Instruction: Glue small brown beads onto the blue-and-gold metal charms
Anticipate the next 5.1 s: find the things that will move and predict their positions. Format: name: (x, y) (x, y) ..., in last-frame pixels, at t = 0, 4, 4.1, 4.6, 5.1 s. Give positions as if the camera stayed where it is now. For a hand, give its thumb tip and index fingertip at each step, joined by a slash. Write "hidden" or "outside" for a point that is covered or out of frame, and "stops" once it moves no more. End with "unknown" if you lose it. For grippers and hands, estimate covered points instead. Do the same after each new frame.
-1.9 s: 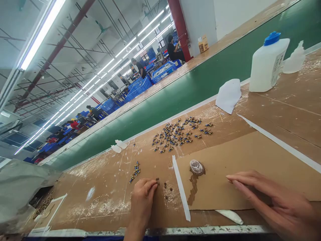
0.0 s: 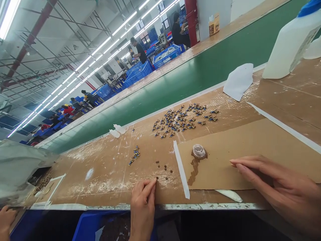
blue-and-gold metal charm: (156, 178) (196, 185) (194, 167) (200, 143) (202, 142)
left hand: (153, 186)/(156, 181) (195, 180)/(184, 172) (196, 170)/(186, 162) (203, 144)/(195, 143) (204, 143)/(196, 142)
right hand: (240, 170)/(234, 165) (243, 175)/(238, 180) (250, 160)/(242, 164) (252, 156)/(245, 159) (256, 156)/(247, 158)

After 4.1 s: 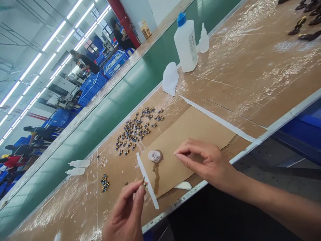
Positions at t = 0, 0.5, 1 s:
blue-and-gold metal charm: (145, 184) (150, 153) (152, 151)
left hand: (144, 188)/(138, 182) (150, 154)/(147, 154) (152, 152)/(148, 152)
right hand: (179, 157)/(177, 162) (182, 150)/(179, 155) (183, 150)/(180, 154)

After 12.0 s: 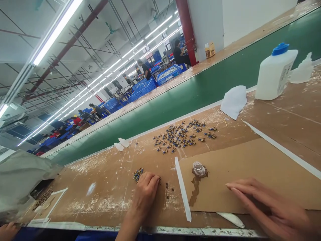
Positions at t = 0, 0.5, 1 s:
left hand: (158, 180)/(161, 180) (160, 189)/(162, 194) (157, 194)/(160, 191)

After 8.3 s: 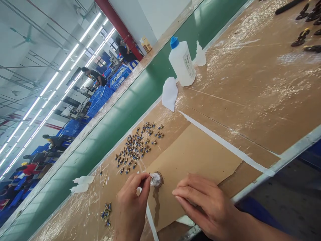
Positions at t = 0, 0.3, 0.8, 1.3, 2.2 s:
blue-and-gold metal charm: (151, 177) (143, 182) (126, 234) (127, 231) (130, 229)
left hand: (149, 178)/(150, 178) (141, 188)/(139, 185) (126, 237)/(123, 235) (125, 235)/(125, 232) (126, 234)/(126, 231)
right hand: (182, 195)/(174, 198) (183, 196)/(174, 198) (182, 202)/(172, 202) (180, 202)/(172, 200) (179, 201)/(172, 199)

